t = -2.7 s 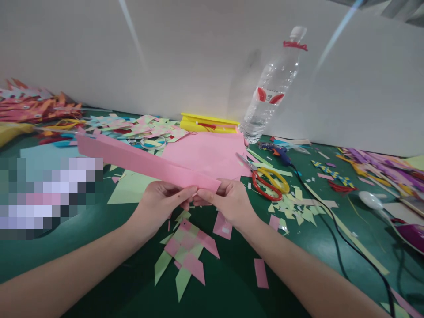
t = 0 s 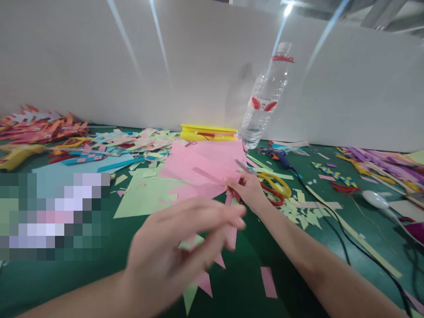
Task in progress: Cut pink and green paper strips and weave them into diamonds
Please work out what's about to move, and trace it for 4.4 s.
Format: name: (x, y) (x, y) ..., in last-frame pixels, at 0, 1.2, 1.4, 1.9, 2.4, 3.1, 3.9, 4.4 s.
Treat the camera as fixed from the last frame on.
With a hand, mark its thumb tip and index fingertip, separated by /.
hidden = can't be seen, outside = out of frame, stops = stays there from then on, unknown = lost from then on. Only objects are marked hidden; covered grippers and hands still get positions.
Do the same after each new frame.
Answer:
long pink paper strip: (211, 179) (180, 184) (185, 183) (189, 176) (198, 190) (192, 198) (181, 190) (182, 191)
red and yellow scissors: (266, 184) (266, 184) (266, 184) (266, 184) (266, 184) (262, 181) (263, 189) (256, 196)
left hand: (207, 229)/(211, 212) (198, 192)/(195, 197) (197, 190)/(194, 197) (184, 180)/(180, 182) unknown
right hand: (224, 179)/(228, 190) (208, 196)/(211, 209) (209, 194)/(214, 210) (216, 182)/(214, 190) (217, 188)/(222, 196) (260, 183)/(270, 184) (267, 198)/(262, 181) (257, 204)/(248, 187)

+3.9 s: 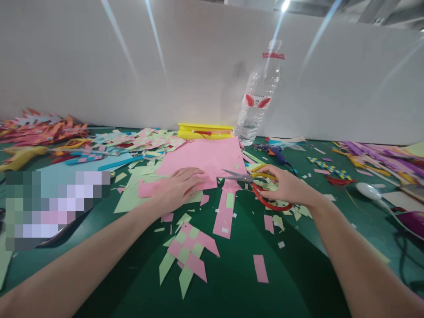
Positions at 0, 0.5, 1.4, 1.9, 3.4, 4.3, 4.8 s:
long pink paper strip: (178, 185) (178, 187) (178, 187) (177, 189) (189, 191) stops
red and yellow scissors: (257, 183) (250, 189) (244, 191) (251, 187) (241, 192) (228, 198) (229, 196)
right hand: (260, 191)/(256, 175) (251, 197)/(243, 181) (249, 198)/(241, 185) (256, 195)/(248, 179) (247, 200)/(238, 184) (231, 209)/(224, 193) (234, 207)/(225, 192)

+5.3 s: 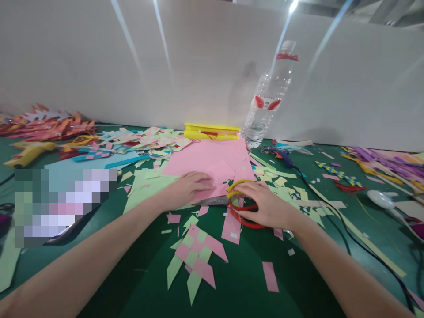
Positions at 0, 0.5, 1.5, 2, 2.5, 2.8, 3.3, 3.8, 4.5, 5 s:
long pink paper strip: (195, 193) (201, 191) (199, 195) (197, 195) (197, 195) (199, 196) (199, 197) (204, 192) (199, 195) (199, 195)
red and yellow scissors: (233, 201) (237, 199) (240, 196) (237, 199) (234, 199) (234, 201) (231, 204) (233, 203) (230, 203) (225, 204)
right hand: (237, 212)/(229, 196) (242, 209)/(235, 195) (246, 206)/(238, 190) (242, 208)/(233, 194) (239, 211)/(231, 196) (240, 212)/(230, 196) (238, 215)/(228, 198) (239, 216)/(230, 200) (236, 215)/(228, 197) (232, 215)/(224, 197)

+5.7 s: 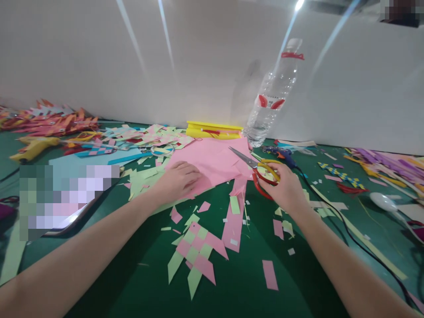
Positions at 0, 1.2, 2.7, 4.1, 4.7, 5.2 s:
long pink paper strip: (197, 185) (202, 185) (206, 183) (207, 184) (207, 179) (207, 178)
red and yellow scissors: (258, 170) (270, 180) stops
left hand: (199, 182)/(203, 179) (193, 176)/(193, 185) (201, 186)/(198, 182) (201, 186)/(194, 183) (196, 181)/(191, 181) (192, 175)/(188, 182)
right hand: (259, 179)/(265, 167) (226, 195)/(227, 175) (220, 198)/(221, 177) (225, 189)/(226, 187) (231, 179)/(235, 180) (233, 178)/(244, 178)

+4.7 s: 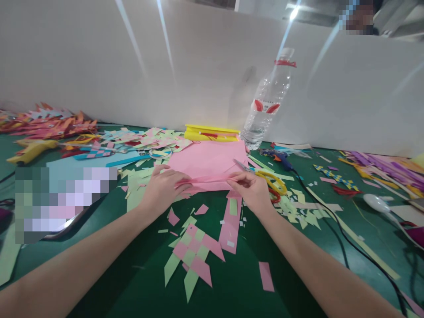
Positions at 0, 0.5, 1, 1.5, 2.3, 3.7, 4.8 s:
long pink paper strip: (204, 181) (204, 180) (201, 185) (195, 188) (200, 191) (206, 188) (207, 188)
left hand: (194, 183)/(189, 183) (189, 177)/(185, 184) (204, 193)/(208, 177) (204, 192)/(205, 198) (207, 192)/(202, 196) (203, 189)/(198, 194) (201, 188)/(197, 192)
right hand: (228, 181)/(232, 183) (230, 180)/(241, 180) (223, 186)/(230, 183) (215, 195)/(214, 191) (219, 189)/(216, 193) (222, 188)/(222, 189) (223, 188)/(222, 189)

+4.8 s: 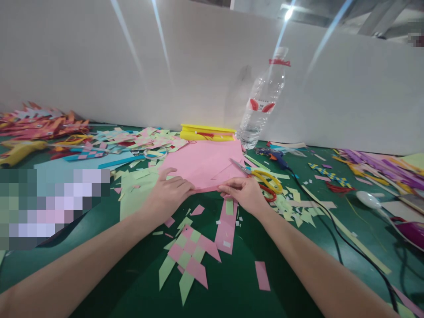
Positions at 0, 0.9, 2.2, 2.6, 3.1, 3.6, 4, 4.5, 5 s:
long pink paper strip: (203, 188) (203, 187) (193, 197) (193, 199) (194, 199) (193, 195) (204, 188) (203, 179) (206, 196)
left hand: (196, 188)/(192, 192) (194, 186)/(190, 191) (201, 193)/(201, 197) (201, 195)/(202, 200) (203, 196)/(202, 200) (198, 190)/(198, 196) (197, 189)/(195, 194) (184, 178)/(180, 186) (202, 195)/(201, 200)
right hand: (219, 188)/(218, 189) (218, 188)/(217, 190) (212, 197)/(207, 199) (210, 204)/(207, 190) (213, 201)/(210, 203) (210, 202)/(209, 187) (219, 189)/(217, 190) (238, 175)/(237, 177) (217, 193)/(207, 191)

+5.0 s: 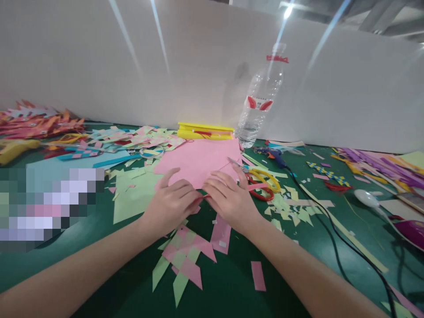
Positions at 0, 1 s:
right hand: (212, 193)/(202, 191) (218, 188)/(213, 192)

